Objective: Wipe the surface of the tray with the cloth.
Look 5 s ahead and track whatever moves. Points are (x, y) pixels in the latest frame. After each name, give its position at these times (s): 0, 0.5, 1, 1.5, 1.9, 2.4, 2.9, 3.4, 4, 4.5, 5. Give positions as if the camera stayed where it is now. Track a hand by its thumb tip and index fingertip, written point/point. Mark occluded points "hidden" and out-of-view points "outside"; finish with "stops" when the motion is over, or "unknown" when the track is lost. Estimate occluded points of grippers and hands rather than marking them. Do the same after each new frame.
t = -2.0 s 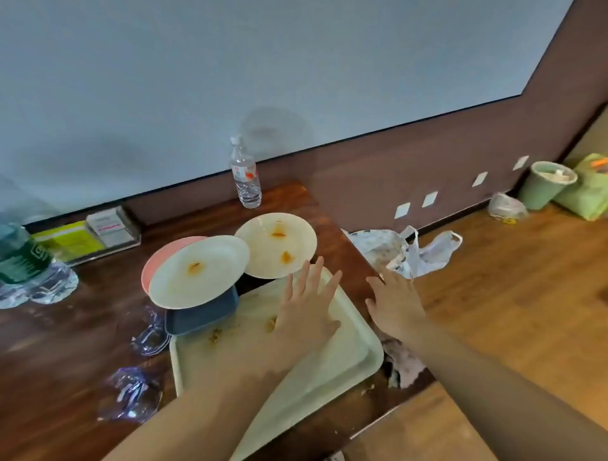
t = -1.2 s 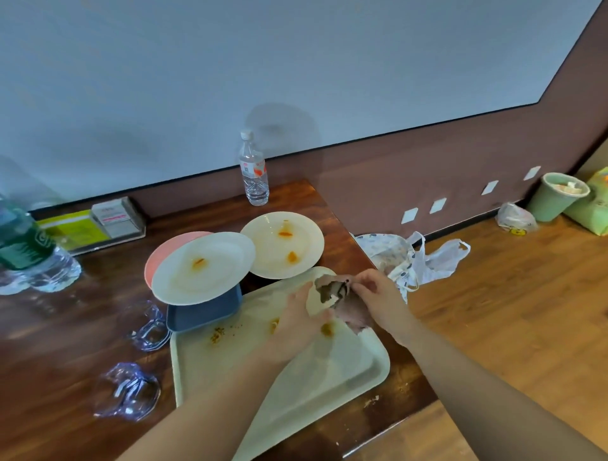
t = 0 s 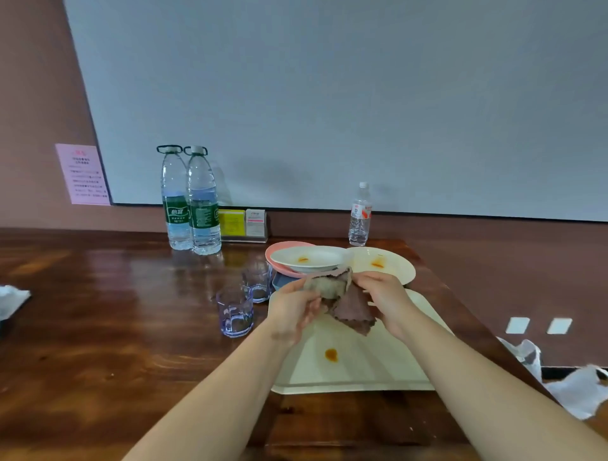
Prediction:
brown-grey cleaning cloth: (343, 298) (360, 305) (381, 269) (381, 268) (381, 269) (381, 278) (383, 289) (316, 326) (321, 317) (384, 310) (385, 310)
pale green plastic tray: (361, 342) (361, 342) (361, 342) (361, 342) (361, 342) (361, 342) (368, 338) (383, 342) (384, 345) stops
left hand: (317, 298)/(323, 286) (309, 307)/(309, 300) (306, 290)/(310, 285) (307, 279)/(309, 279) (303, 281)/(308, 283) (296, 285)/(307, 279) (278, 325)/(273, 299) (284, 319)/(281, 313) (291, 320)/(291, 314) (287, 324)/(290, 323) (285, 323)/(291, 319)
right hand: (350, 274)/(345, 278) (382, 265)/(379, 266) (391, 247)/(385, 249) (388, 251)/(377, 255) (390, 252)/(380, 255) (391, 263)/(380, 265) (398, 248)/(390, 251) (334, 300)/(326, 295) (296, 323)/(296, 302) (378, 311)/(385, 298) (371, 309)/(383, 297)

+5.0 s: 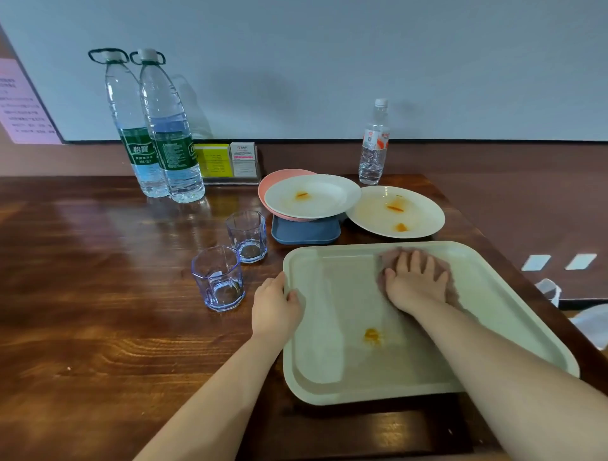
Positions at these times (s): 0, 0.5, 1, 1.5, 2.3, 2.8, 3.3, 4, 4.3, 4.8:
brown-grey cleaning cloth: (415, 276) (334, 292) (369, 318) (453, 284) (322, 275) (336, 335) (449, 357) (349, 374) (359, 374) (345, 384)
left hand: (285, 290)/(292, 283) (286, 277)/(289, 283) (291, 285)/(288, 289) (290, 284)/(287, 282) (290, 281)/(289, 285) (290, 285)/(285, 282) (291, 288)/(285, 282) (286, 289)/(283, 282) (289, 289)/(285, 283) (292, 294)/(286, 287)
right hand: (391, 266)/(405, 250) (298, 297)/(295, 266) (351, 329)/(345, 295) (446, 279)/(458, 262) (296, 276)/(303, 253) (308, 362)/(299, 327) (437, 367)/(420, 359) (313, 389)/(303, 342) (348, 406)/(335, 399) (314, 415)/(310, 423)

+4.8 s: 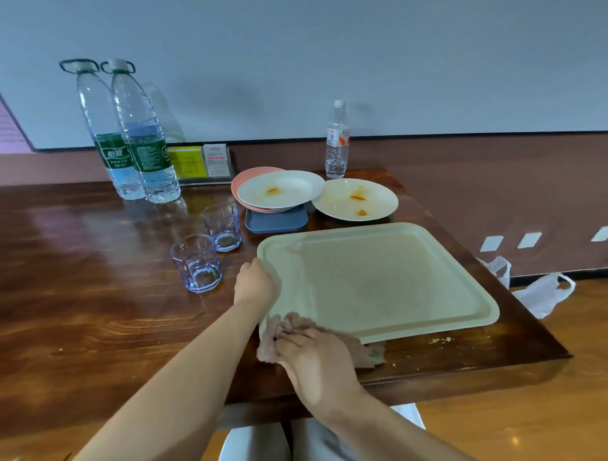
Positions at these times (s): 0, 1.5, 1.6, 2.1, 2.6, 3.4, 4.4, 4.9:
brown-grey cleaning cloth: (309, 337) (373, 172) (362, 179) (456, 156) (348, 175) (488, 151) (491, 143) outside
pale green plastic tray: (363, 283) (405, 229) (411, 233) (382, 222) (389, 224) (376, 217) (377, 216) (404, 168)
left hand: (264, 273)/(259, 270) (251, 182)/(269, 182) (256, 193)/(269, 188) (248, 186)/(262, 188) (244, 173)/(254, 171) (230, 113)/(243, 139) (325, 121)/(327, 140) (360, 58)/(354, 84)
right hand: (283, 363)/(281, 372) (251, 153)/(263, 151) (239, 166)/(245, 157) (381, 124)/(392, 145) (245, 141)/(257, 143) (421, 117)/(417, 144) (478, 119)/(463, 145) outside

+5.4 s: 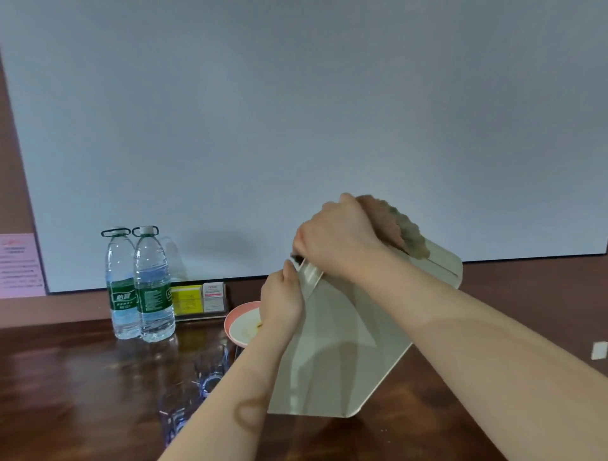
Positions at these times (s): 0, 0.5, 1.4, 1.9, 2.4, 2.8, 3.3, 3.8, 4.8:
brown-grey cleaning cloth: (380, 224) (361, 237) (327, 243) (365, 240) (388, 235) (375, 234) (407, 247) (363, 244) (323, 231)
pale green plastic tray: (347, 323) (344, 331) (339, 339) (330, 340) (330, 339) (328, 334) (328, 338) (320, 339) (382, 319)
left hand: (282, 268)/(290, 288) (261, 294)/(277, 305) (246, 324)/(261, 326) (243, 327)/(253, 320) (242, 327)/(259, 326) (322, 189)/(312, 203) (315, 208)/(308, 232) (304, 213)/(305, 231) (279, 230)/(291, 252)
right hand: (294, 230)/(301, 244) (298, 206)/(299, 220) (251, 232)/(256, 239) (300, 218)/(309, 240) (378, 214)/(391, 237) (366, 215)/(373, 239) (334, 221)/(338, 241) (346, 231)/(359, 250) (285, 209)/(295, 225)

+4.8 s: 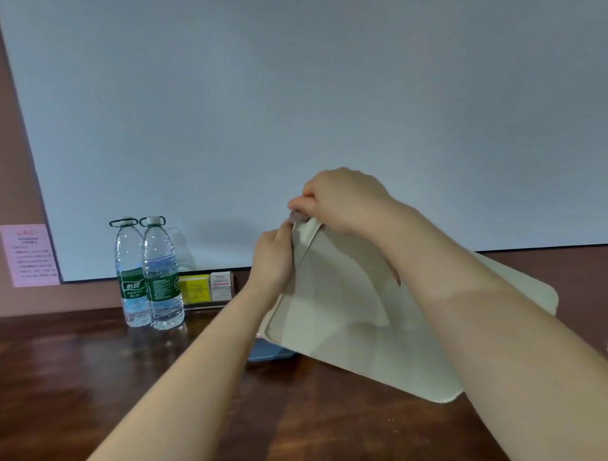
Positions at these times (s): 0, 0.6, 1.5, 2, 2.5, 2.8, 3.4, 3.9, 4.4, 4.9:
brown-grey cleaning cloth: (328, 219) (293, 291) (321, 302) (393, 291) (392, 292) (385, 303) (443, 236) (452, 280) (409, 358) (427, 325)
pale green plastic tray: (389, 309) (378, 364) (370, 364) (362, 366) (362, 369) (363, 372) (370, 318) (337, 313) (335, 332) (346, 336)
left hand: (283, 218)/(296, 241) (249, 340)/(247, 352) (233, 345)/(253, 347) (238, 350)/(254, 355) (355, 274)/(334, 287) (337, 276)/(335, 284) (287, 268)/(285, 293) (243, 290)/(246, 311) (243, 346)/(261, 359) (269, 216)/(291, 233)
right hand: (288, 196)/(299, 212) (285, 283)/(281, 286) (237, 302)/(243, 310) (369, 277)/(377, 292) (374, 283)/(395, 303) (346, 289)/(369, 310) (393, 169)/(400, 204) (415, 207)/(430, 242) (426, 276)/(402, 292) (456, 267)/(439, 269)

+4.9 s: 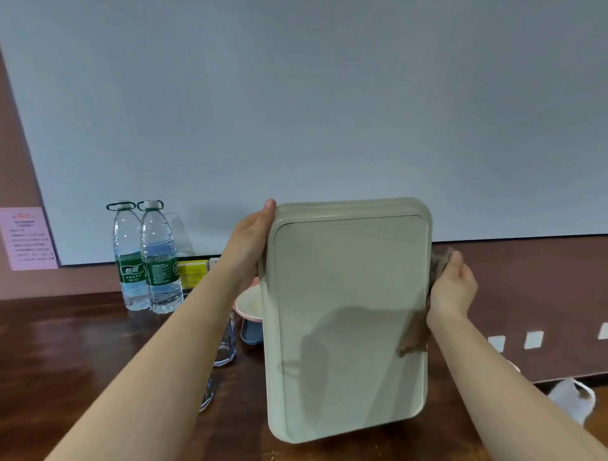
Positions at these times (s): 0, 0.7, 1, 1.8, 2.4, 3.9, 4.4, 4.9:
brown-grey cleaning cloth: (425, 309) (303, 241) (309, 291) (371, 304) (282, 315) (352, 268) (279, 353) (287, 346)
pale green plastic tray: (345, 318) (337, 325) (334, 318) (317, 323) (318, 314) (311, 322) (303, 327) (294, 317)
left hand: (269, 198)/(291, 216) (244, 185)/(298, 205) (294, 211)/(311, 224) (261, 214)/(286, 231) (271, 211)/(295, 228) (236, 227)/(264, 236) (235, 230)/(259, 237) (269, 297)/(283, 297)
right hand: (456, 252)/(438, 254) (277, 249)/(267, 221) (283, 311)/(274, 301) (378, 257)/(385, 248) (262, 343)/(258, 317) (334, 260)/(333, 248) (271, 386)/(253, 350) (264, 368)/(254, 341)

